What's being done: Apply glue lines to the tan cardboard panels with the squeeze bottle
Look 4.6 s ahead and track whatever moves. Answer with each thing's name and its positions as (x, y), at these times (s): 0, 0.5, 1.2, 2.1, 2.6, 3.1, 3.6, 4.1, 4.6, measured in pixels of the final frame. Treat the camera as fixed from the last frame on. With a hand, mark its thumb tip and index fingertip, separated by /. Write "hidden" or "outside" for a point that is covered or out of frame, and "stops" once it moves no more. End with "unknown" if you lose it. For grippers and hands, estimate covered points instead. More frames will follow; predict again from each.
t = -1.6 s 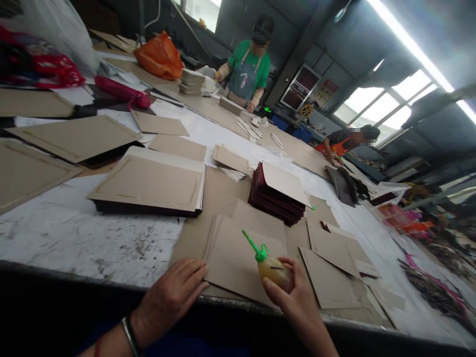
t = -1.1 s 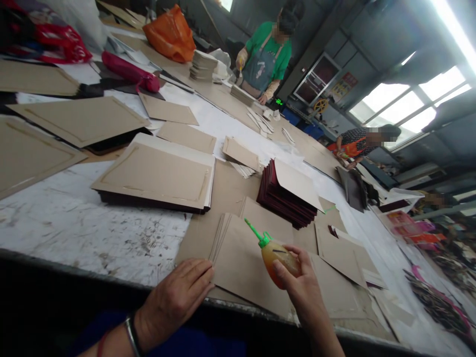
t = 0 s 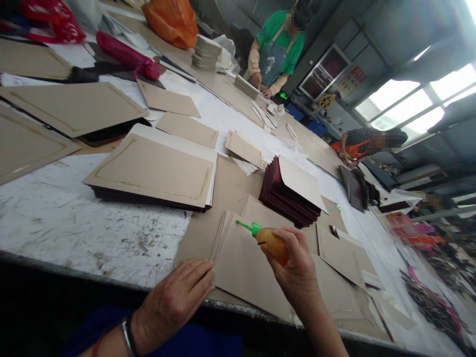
amber glue squeeze bottle with green nozzle: (272, 244) (273, 250) (273, 268) (273, 317) (272, 286) (282, 335) outside outside (338, 309)
left hand: (206, 283)/(215, 276) (207, 283)/(216, 277) (208, 284)/(216, 277) (208, 287)/(215, 278) (207, 285)/(215, 278) (208, 287)/(216, 279) (209, 289)/(218, 281) (211, 295)/(220, 282) (195, 286)/(213, 278)
right hand: (271, 245)/(272, 236) (271, 250)/(270, 242) (272, 269)/(271, 260) (270, 319)/(269, 309) (268, 287)/(269, 278) (279, 336)/(281, 323) outside/(324, 356) outside (332, 307)/(342, 301)

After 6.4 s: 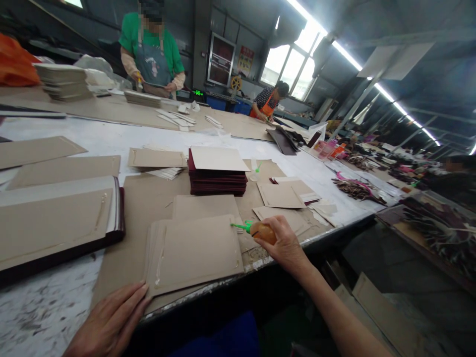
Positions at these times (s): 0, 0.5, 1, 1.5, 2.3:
amber glue squeeze bottle with green nozzle: (263, 234) (268, 257) (254, 219) (252, 225) (252, 225)
right hand: (257, 237)/(259, 227) (268, 247)/(269, 238) (251, 221)/(258, 211) (256, 257)/(253, 248) (235, 258)/(242, 268)

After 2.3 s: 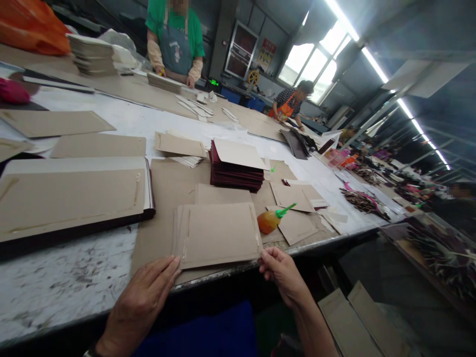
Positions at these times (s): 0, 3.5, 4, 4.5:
left hand: (173, 278)/(184, 263) (188, 294)/(180, 266) unknown

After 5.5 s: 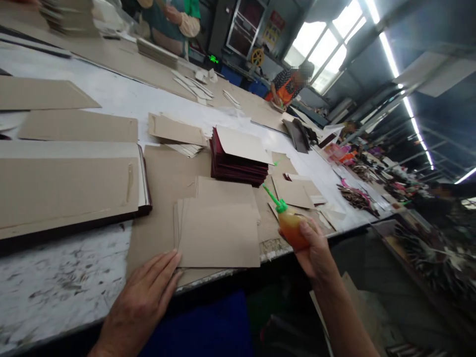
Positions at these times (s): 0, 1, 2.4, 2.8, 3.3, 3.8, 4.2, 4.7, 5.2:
amber glue squeeze bottle with green nozzle: (292, 227) (216, 215) (203, 218) (208, 249) (211, 258) (214, 292) (243, 289) (291, 283) (308, 261)
left hand: (173, 283)/(183, 262) (166, 281)/(179, 270) (164, 281)/(178, 273) (164, 281)/(178, 275) (165, 285)/(178, 276) (166, 284)/(178, 276) (165, 285)/(178, 278) (170, 287)/(181, 277) (166, 295)/(180, 277)
right hand: (300, 223)/(299, 220) (223, 216)/(225, 205) (218, 218)/(215, 212) (224, 247)/(221, 237) (224, 251)/(222, 241) (230, 281)/(225, 271) (250, 281)/(248, 272) (284, 281)/(285, 272) (297, 260)/(300, 252)

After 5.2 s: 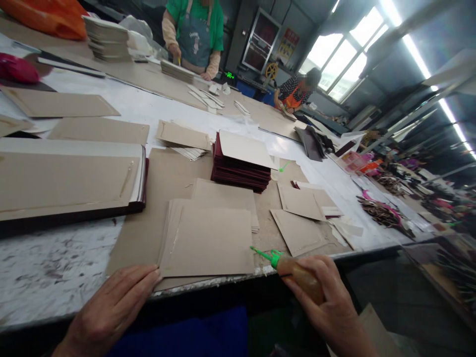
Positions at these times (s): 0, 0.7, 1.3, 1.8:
amber glue squeeze bottle with green nozzle: (297, 276) (286, 247) (301, 288) (283, 241)
right hand: (293, 275)/(296, 266) (283, 249)/(282, 243) (295, 288)/(292, 277) (279, 242)/(281, 236)

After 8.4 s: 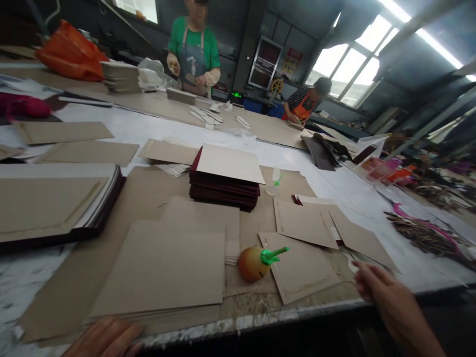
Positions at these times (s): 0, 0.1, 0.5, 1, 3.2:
amber glue squeeze bottle with green nozzle: (254, 263) (254, 263) (257, 260) (188, 283) hidden
right hand: (355, 263)/(357, 264) (308, 284)/(310, 266) (246, 265)/(268, 258) (165, 300)/(199, 260) unknown

